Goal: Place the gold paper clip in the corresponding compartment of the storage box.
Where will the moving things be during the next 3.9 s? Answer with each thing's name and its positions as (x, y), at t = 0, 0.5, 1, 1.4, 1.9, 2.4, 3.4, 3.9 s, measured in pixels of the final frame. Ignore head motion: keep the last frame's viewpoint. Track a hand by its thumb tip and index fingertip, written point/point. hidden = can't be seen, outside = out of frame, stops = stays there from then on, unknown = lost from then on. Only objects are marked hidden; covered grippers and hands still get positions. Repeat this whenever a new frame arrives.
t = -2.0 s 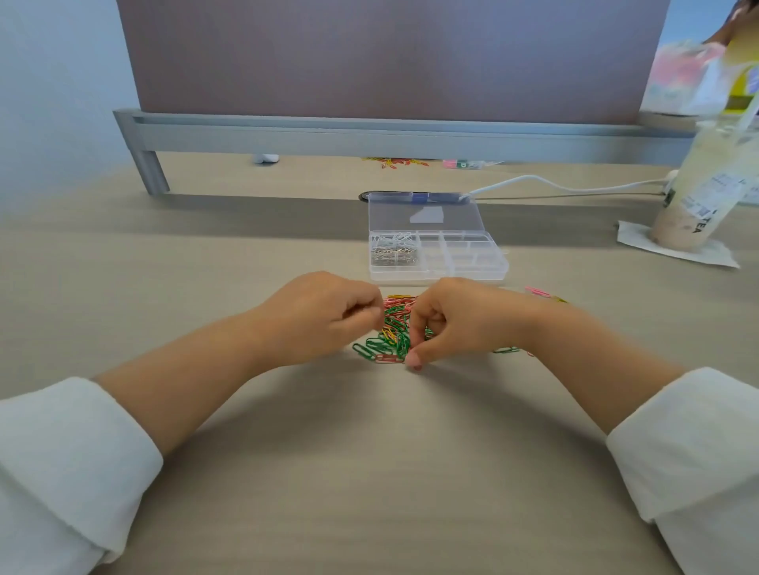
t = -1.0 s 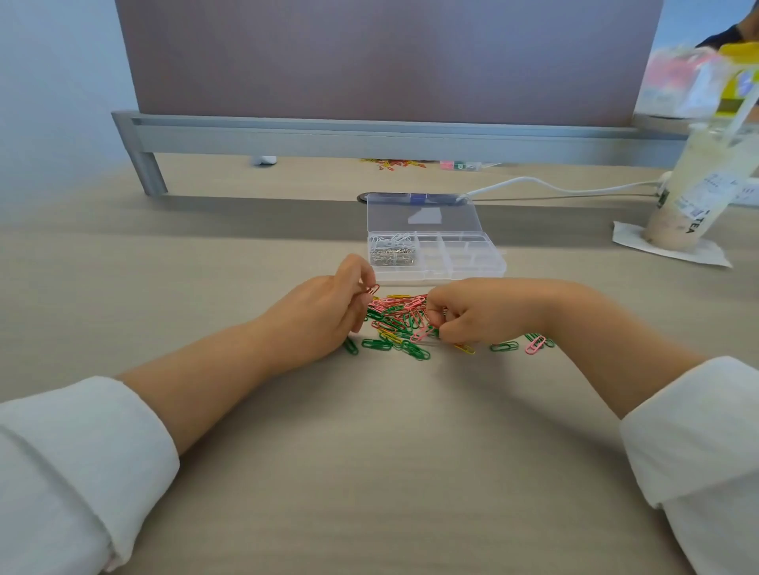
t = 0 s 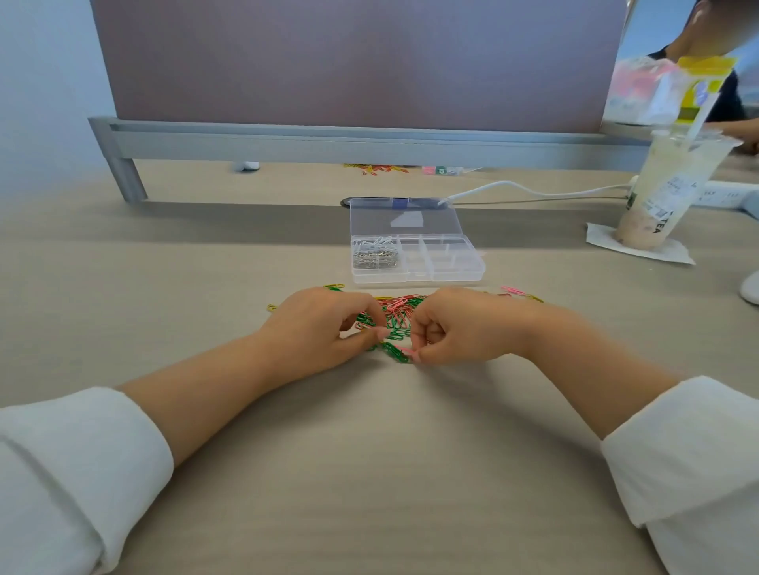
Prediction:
left hand: (386, 325)/(381, 323) (389, 322)/(386, 317) (367, 309)/(361, 308) (369, 314)/(378, 304) (373, 293)/(359, 301) (362, 282)/(348, 309) (360, 308)/(355, 308) (382, 272)/(384, 286)
right hand: (409, 351)/(424, 353) (400, 342)/(415, 346) (416, 319)/(431, 322) (406, 320)/(417, 339) (409, 295)/(430, 317) (414, 309)/(434, 322) (409, 283)/(442, 311) (425, 317)/(444, 326)

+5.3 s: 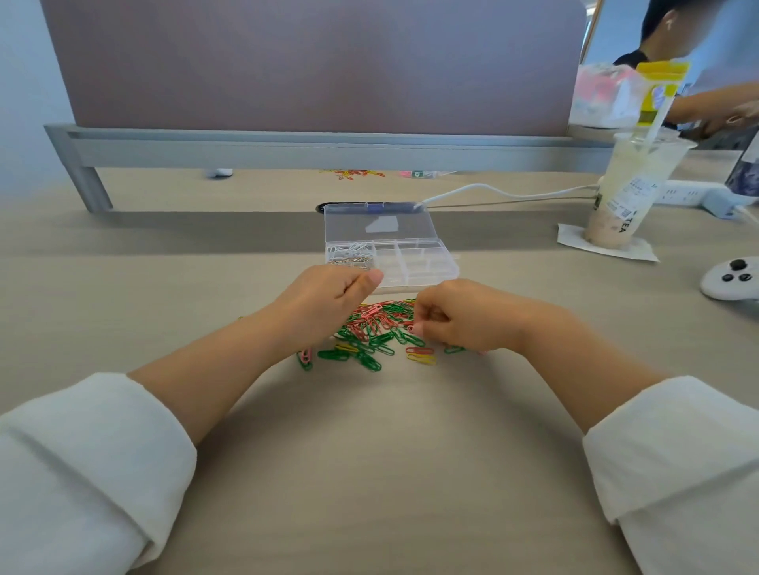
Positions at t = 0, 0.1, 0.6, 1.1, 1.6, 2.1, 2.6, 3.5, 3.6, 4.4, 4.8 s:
left hand: (382, 268)/(348, 302) (372, 277)/(346, 309) (357, 316)/(371, 313) (350, 332)/(340, 331) (359, 312)/(347, 311) (362, 321)/(370, 296) (333, 301)/(342, 321) (360, 291)/(360, 299) (365, 308)/(360, 304) (348, 282)/(365, 284) (368, 291)/(341, 313)
right hand: (410, 325)/(423, 331) (411, 304)/(423, 316) (395, 316)/(425, 331) (408, 351)/(421, 347) (409, 306)/(422, 319) (436, 291)/(412, 303) (415, 332)/(420, 335) (408, 301)/(408, 314) (405, 327)/(415, 326) (416, 296)/(390, 301) (376, 316)/(392, 316)

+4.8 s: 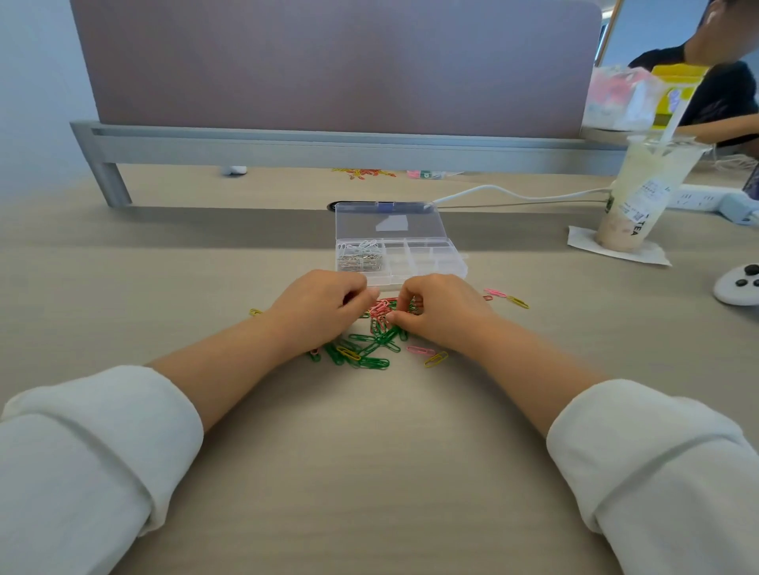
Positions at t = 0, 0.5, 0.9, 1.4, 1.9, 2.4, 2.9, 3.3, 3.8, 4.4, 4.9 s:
left hand: (377, 286)/(350, 307) (377, 316)/(364, 315) (358, 310)/(371, 308) (361, 306)/(370, 305) (366, 278)/(355, 289) (359, 284)/(370, 301) (371, 302)/(385, 298) (368, 297)/(359, 303) (388, 275)/(410, 278) (448, 328)/(442, 320) (437, 270)/(434, 281)
right hand: (384, 311)/(400, 312) (414, 301)/(407, 300) (398, 317)/(399, 316) (399, 320)/(408, 323) (412, 294)/(422, 304) (420, 286)/(400, 297) (419, 274)/(437, 303) (431, 280)/(417, 299) (432, 323)/(452, 325) (460, 325)/(467, 331) (489, 280)/(474, 294)

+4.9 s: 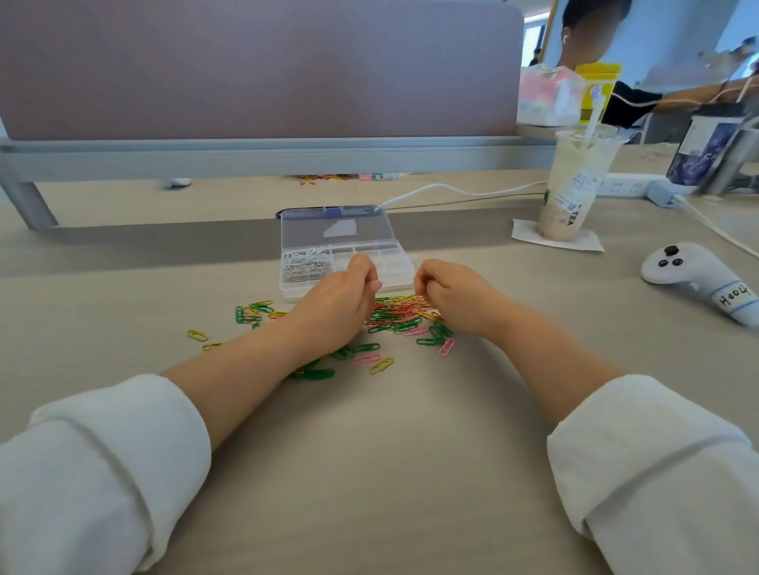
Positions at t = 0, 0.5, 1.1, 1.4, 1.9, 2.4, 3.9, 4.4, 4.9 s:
red paper clip: hidden hidden hidden hidden hidden (429, 298) (427, 277) (407, 283) (381, 286)
left hand: (378, 274)/(376, 286) (400, 266)/(372, 305) (410, 297)/(407, 289) (407, 292)/(397, 293) (393, 280)/(391, 289) (392, 268)/(404, 285) (396, 257)/(380, 300) (404, 267)/(401, 285) (388, 252)/(379, 278)
right hand: (432, 280)/(417, 296) (432, 266)/(448, 304) (424, 309)/(439, 312) (431, 287)/(437, 288) (452, 283)/(430, 286) (422, 298)/(416, 287) (432, 272)/(430, 281) (416, 278)/(420, 286) (429, 299)/(439, 303)

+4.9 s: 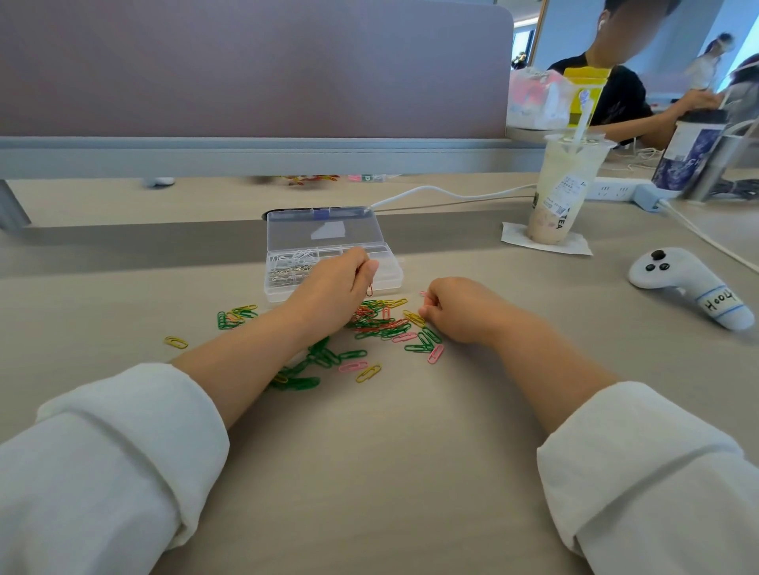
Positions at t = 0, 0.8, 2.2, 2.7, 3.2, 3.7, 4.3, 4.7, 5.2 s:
red paper clip: hidden hidden hidden hidden hidden hidden (373, 290) (365, 279) (366, 273)
left hand: (376, 255)/(367, 282) (382, 252)/(370, 288) (368, 302)/(371, 297) (360, 306)/(357, 301) (363, 292)/(351, 297) (369, 309)/(369, 300) (372, 287)/(359, 297) (354, 272)/(360, 286) (356, 269)/(361, 279)
right hand: (418, 303)/(428, 307) (414, 309)/(429, 313) (379, 310)/(396, 312) (392, 308)/(396, 304) (393, 310)/(405, 309) (390, 316)/(403, 311) (399, 303)/(407, 308) (398, 302)/(407, 304) (392, 272)/(385, 277)

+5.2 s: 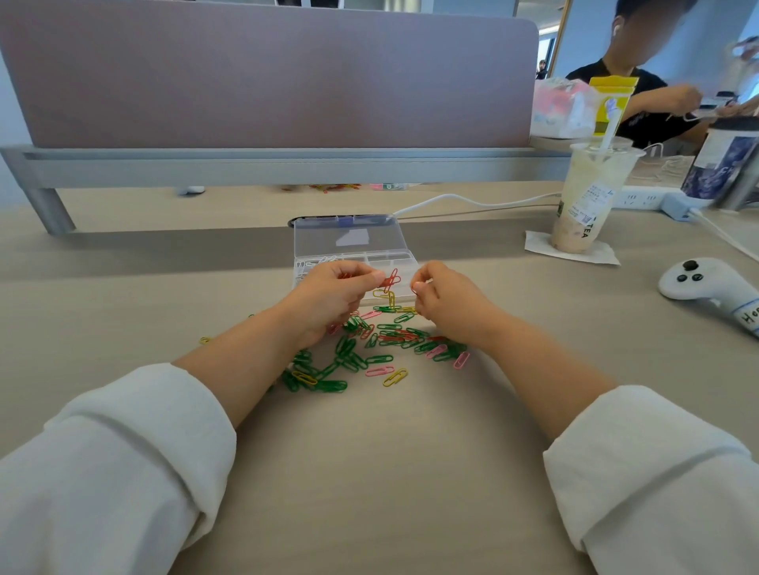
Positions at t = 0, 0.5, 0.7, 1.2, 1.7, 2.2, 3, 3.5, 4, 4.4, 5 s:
red paper clip: (393, 280) (390, 270) (393, 273) (381, 267) (369, 268) hidden hidden hidden hidden hidden hidden
red paper clip: (391, 277) (389, 269) (391, 270) (381, 273) (402, 286) (402, 292) (398, 296) (398, 296) (394, 278) (383, 265) (372, 273)
yellow paper clip: (389, 298) (393, 292) (388, 289) (396, 283) (400, 279) (402, 280) (404, 283) (403, 287) (405, 284) (394, 303) (409, 308)
left hand: (383, 275)/(388, 285) (381, 269)/(386, 279) (384, 270)/(385, 280) (370, 261)/(376, 272) (361, 261)/(361, 284) (350, 270)/(347, 274) (394, 291)/(397, 300) (400, 303)/(399, 308) (391, 284)/(391, 292) (377, 266)/(380, 275) (368, 261)/(367, 287)
right hand: (417, 279)/(410, 284) (418, 275)/(401, 293) (385, 288)/(383, 290) (395, 288)/(394, 294) (399, 282)/(395, 291) (414, 284)/(403, 303) (408, 282)/(410, 302) (408, 285)/(412, 305) (420, 293)/(425, 304) (400, 299)/(403, 320) (417, 334)/(430, 330)

